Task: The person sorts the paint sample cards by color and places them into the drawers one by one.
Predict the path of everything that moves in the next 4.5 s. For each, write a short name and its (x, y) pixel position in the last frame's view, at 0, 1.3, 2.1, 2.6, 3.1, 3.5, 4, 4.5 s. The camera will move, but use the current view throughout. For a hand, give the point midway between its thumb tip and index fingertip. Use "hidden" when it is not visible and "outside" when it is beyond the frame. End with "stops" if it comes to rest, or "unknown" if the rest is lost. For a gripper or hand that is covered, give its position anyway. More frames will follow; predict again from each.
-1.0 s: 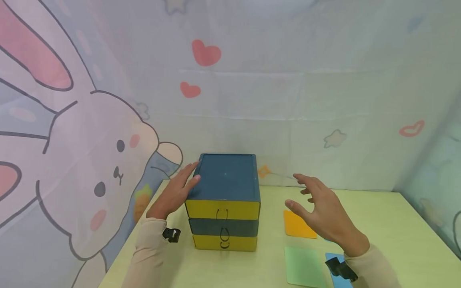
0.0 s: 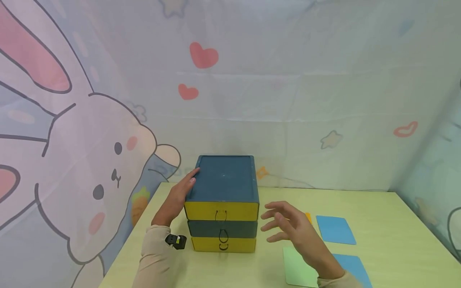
yellow top drawer: (222, 211) (222, 211) (222, 211) (222, 211) (221, 215) (220, 219) (219, 222) (218, 228)
right hand: (265, 206) (220, 223) (218, 213) (217, 212) (217, 220) (215, 225) (214, 234) (213, 246)

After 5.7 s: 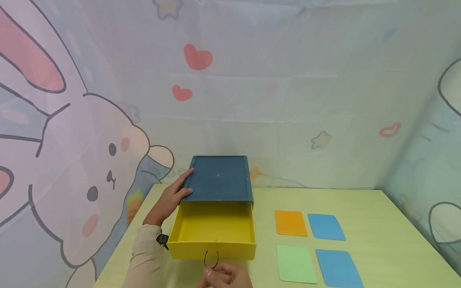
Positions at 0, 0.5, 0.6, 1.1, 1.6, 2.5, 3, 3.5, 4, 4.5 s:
light green sample card: (296, 264) (296, 264) (296, 264) (296, 264) (296, 264) (295, 264) (294, 254) (294, 243) (292, 230) (287, 216)

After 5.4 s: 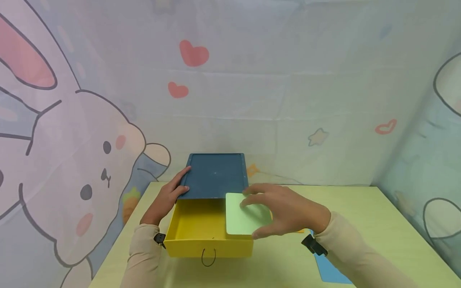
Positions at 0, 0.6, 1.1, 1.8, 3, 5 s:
light green sample card: (248, 214) (231, 217) (225, 218) (225, 230) stops
right hand: (245, 218) (227, 219) (222, 220) (225, 218) (288, 265) unknown

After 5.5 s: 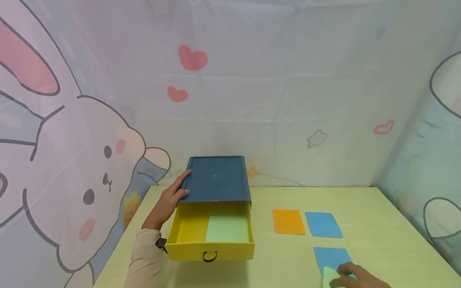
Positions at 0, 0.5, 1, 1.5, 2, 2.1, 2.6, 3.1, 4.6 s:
light green sample card: (333, 281) (332, 271) (313, 256) (289, 239) (274, 223) (270, 221) (243, 215) (226, 216) (226, 227)
right hand: (323, 285) (314, 271) (302, 258) (282, 243) (267, 227) (263, 225) (239, 220) (223, 220) unknown

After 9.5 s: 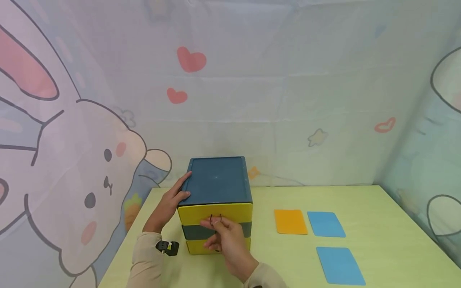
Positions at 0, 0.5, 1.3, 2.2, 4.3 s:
dark blue drawer: (203, 232) (203, 232) (216, 230) (215, 241) (215, 251)
right hand: (208, 213) (209, 214) (216, 234) (215, 248) (263, 284)

